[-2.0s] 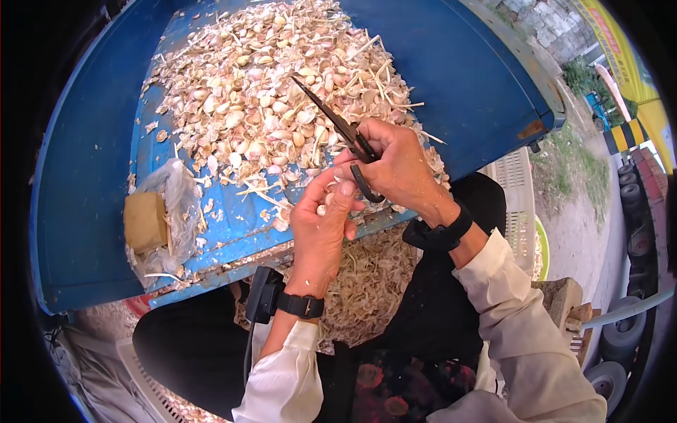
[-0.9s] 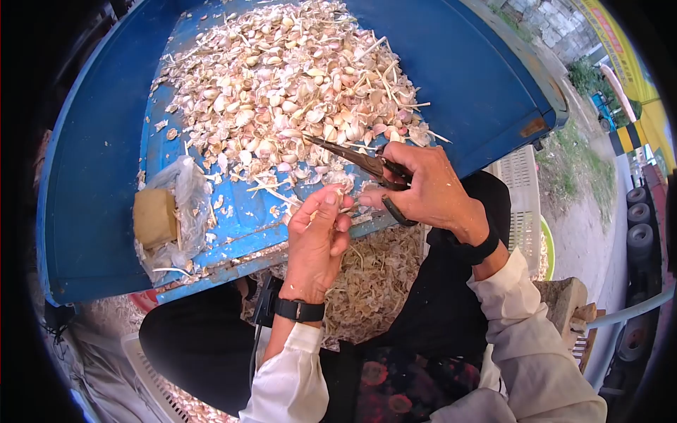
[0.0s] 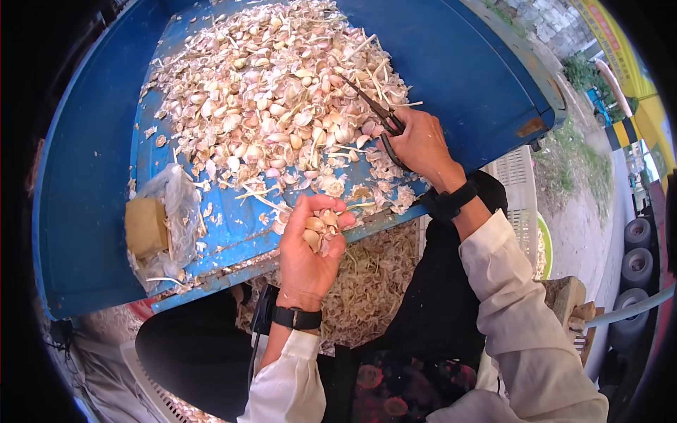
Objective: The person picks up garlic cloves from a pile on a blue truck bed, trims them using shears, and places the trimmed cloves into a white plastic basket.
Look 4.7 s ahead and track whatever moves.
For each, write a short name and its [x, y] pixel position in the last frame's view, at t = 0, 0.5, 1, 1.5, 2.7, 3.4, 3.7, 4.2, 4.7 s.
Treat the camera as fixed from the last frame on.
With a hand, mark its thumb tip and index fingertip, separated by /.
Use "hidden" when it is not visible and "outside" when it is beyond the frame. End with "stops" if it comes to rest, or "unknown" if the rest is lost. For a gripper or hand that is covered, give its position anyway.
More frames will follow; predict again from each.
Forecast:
black metal shears: [381, 113] [375, 117] [352, 125] [335, 155] [404, 103] [394, 96] [401, 102] [318, 154] [364, 212]
handful of garlic cloves: [320, 228] [324, 217] [330, 212] [325, 226] [321, 247] [310, 233] [321, 228] [329, 241] [317, 241]
pale garlic clove: hidden hidden hidden hidden hidden hidden [381, 128] [326, 214] [311, 208]
left hand: [293, 200]/[323, 193] [306, 190]/[324, 194] [308, 188]/[328, 184] [332, 200]/[340, 192] [295, 228]/[312, 219] [286, 211]/[304, 205] [298, 203]/[314, 200] [320, 215]/[329, 204] [299, 217]/[305, 193]
right hand: [377, 137]/[397, 132] [374, 133]/[397, 128] [370, 138]/[376, 130] [341, 195]/[346, 181] [405, 134]/[414, 134] [396, 116]/[407, 118] [384, 131]/[387, 119] [319, 195]/[321, 187] [371, 252]/[401, 212]

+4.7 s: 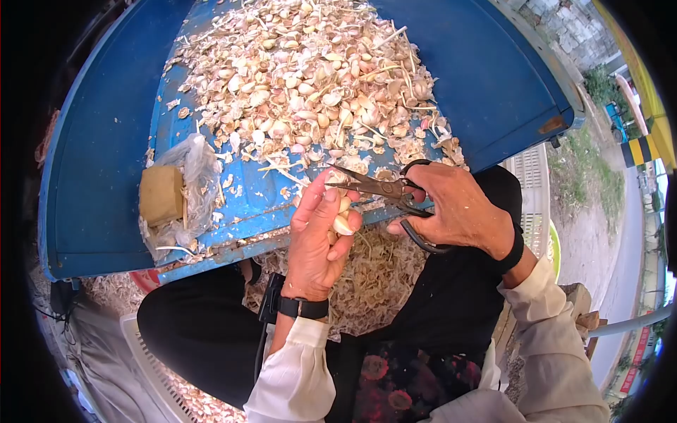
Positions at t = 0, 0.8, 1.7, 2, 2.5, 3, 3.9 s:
black metal shears: [389, 190] [350, 165] [606, 257] [584, 262] [550, 241] [492, 168] [320, 139]
handful of garlic cloves: [341, 216] [348, 238] [522, 258] [549, 254] outside hidden hidden
pale garlic clove: [337, 182] [359, 201] [581, 242] hidden hidden hidden hidden
left hand: [326, 188]/[332, 168] [354, 209]/[365, 198] [532, 243]/[532, 231] [559, 231]/[559, 234] outside/[194, 422] [165, 414]/[162, 405] [294, 189]/[318, 189]
right hand: [393, 230]/[425, 194] [363, 211]/[360, 185] [580, 248]/[588, 246] [568, 258]/[571, 254] [527, 240]/[526, 239] [466, 192]/[474, 188] [338, 153]/[347, 140]

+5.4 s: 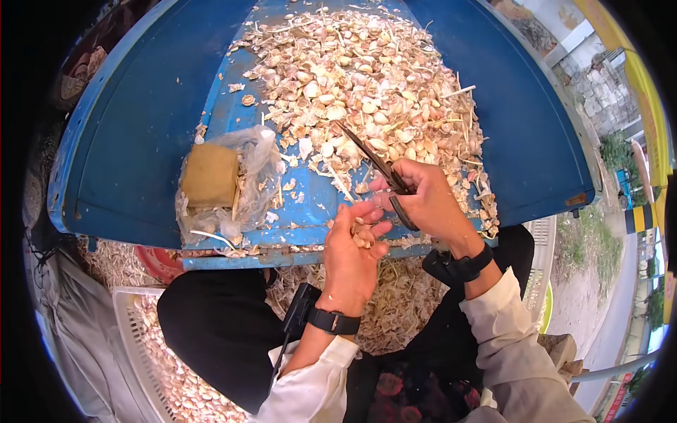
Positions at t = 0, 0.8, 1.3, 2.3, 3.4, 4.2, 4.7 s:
black metal shears: [382, 167] [408, 165] [418, 214] [363, 128] [344, 127] [321, 291] [322, 112]
handful of garlic cloves: [362, 235] [361, 213] [360, 219] hidden [316, 217] [313, 215] [312, 214]
left hand: [349, 202]/[368, 203] [371, 204]/[372, 194] [371, 212]/[371, 202] [333, 195]/[339, 183] [327, 206]/[331, 200] [264, 188]/[276, 185] [292, 187]/[312, 191]
right hand: [378, 198]/[387, 185] [384, 191]/[400, 193] [415, 241]/[441, 220] [352, 170]/[363, 162] [343, 145]/[357, 144] [332, 292]/[346, 267] [319, 142]/[331, 137]

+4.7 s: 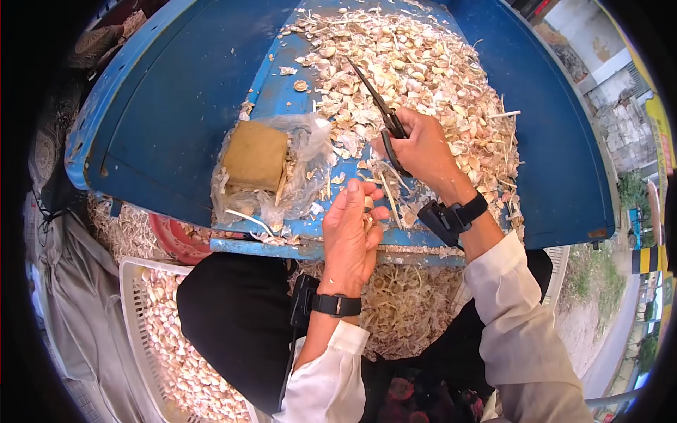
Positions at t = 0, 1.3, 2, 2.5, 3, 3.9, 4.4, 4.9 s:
black metal shears: [385, 112] [413, 150] [429, 221] [477, 201] [459, 187] [502, 139] [529, 207] [479, 256]
handful of garlic cloves: [367, 211] [398, 226] [388, 224] [402, 230] [435, 247] hidden hidden hidden
left hand: [353, 182]/[369, 189] [393, 191]/[402, 195] [388, 202]/[384, 186] [399, 211]/[401, 193] [454, 231]/[432, 198] [146, 314]/[149, 293] [155, 355]/[141, 344] [424, 236]/[441, 237]
right hand: [379, 141]/[391, 138] [419, 191]/[422, 181] [426, 259]/[459, 238] [457, 225]/[467, 237] [450, 230]/[453, 220] [492, 153]/[499, 156] [502, 169]/[508, 140] [471, 281]/[475, 262]

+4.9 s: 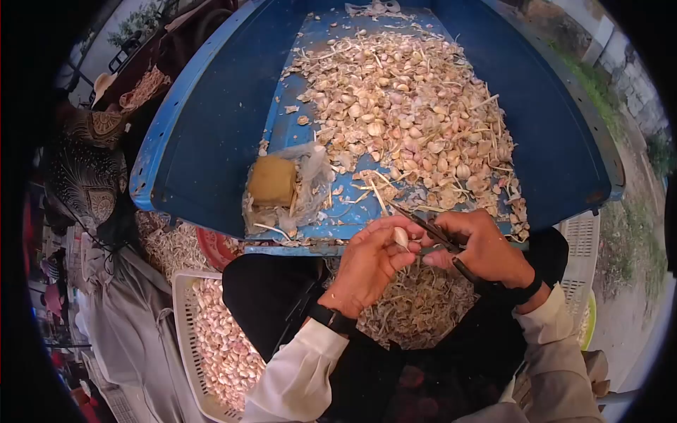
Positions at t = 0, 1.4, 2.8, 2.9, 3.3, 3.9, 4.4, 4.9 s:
black metal shears: [437, 234] hidden [440, 225] [441, 228] [453, 238] [450, 160] [444, 152] [452, 215]
handful of garlic cloves: [401, 237] hidden [394, 220] [396, 221] [403, 223] [408, 234] [405, 225] [402, 217]
left hand: [389, 223]/[408, 223] [407, 209]/[421, 220] [405, 214]/[404, 205] [407, 216]/[405, 207] [407, 213]/[410, 209] [390, 204]/[419, 208] [411, 197]/[419, 194] [420, 207]/[418, 199]
right hand: [431, 257]/[435, 240] [452, 200]/[449, 177] [438, 250]/[466, 229] [439, 253]/[466, 235] [439, 256]/[458, 261] [446, 181]/[456, 175] [432, 180]/[437, 178] [451, 243]/[478, 220]

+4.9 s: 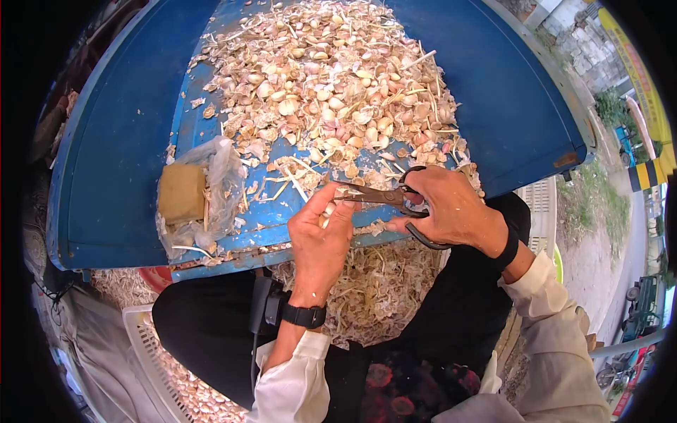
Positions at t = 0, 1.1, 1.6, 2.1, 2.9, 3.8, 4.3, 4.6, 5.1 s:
black metal shears: [391, 198] [375, 116] [355, 132] [375, 138] [411, 206] [388, 97] [374, 199] [374, 189] [389, 160]
handful of garlic cloves: [328, 211] [349, 217] [347, 217] [340, 215] [325, 225] hidden hidden hidden hidden
pinkish garlic clove: hidden hidden hidden hidden hidden hidden [356, 183] [333, 218] [336, 229]
left hand: [349, 196]/[345, 185] [338, 189]/[352, 186] [321, 185]/[345, 197] [360, 191]/[362, 188] [352, 216]/[352, 207] [187, 375]/[178, 373] [259, 237]/[291, 231] [329, 215]/[331, 202] [335, 228]/[343, 217]
right hand: [395, 231]/[425, 200] [384, 136]/[395, 131] [376, 140]/[377, 132] [355, 166]/[367, 172] [406, 241]/[432, 220] [413, 119]/[414, 111] [379, 180]/[379, 171] [370, 205]/[371, 191] [352, 201]/[369, 200]

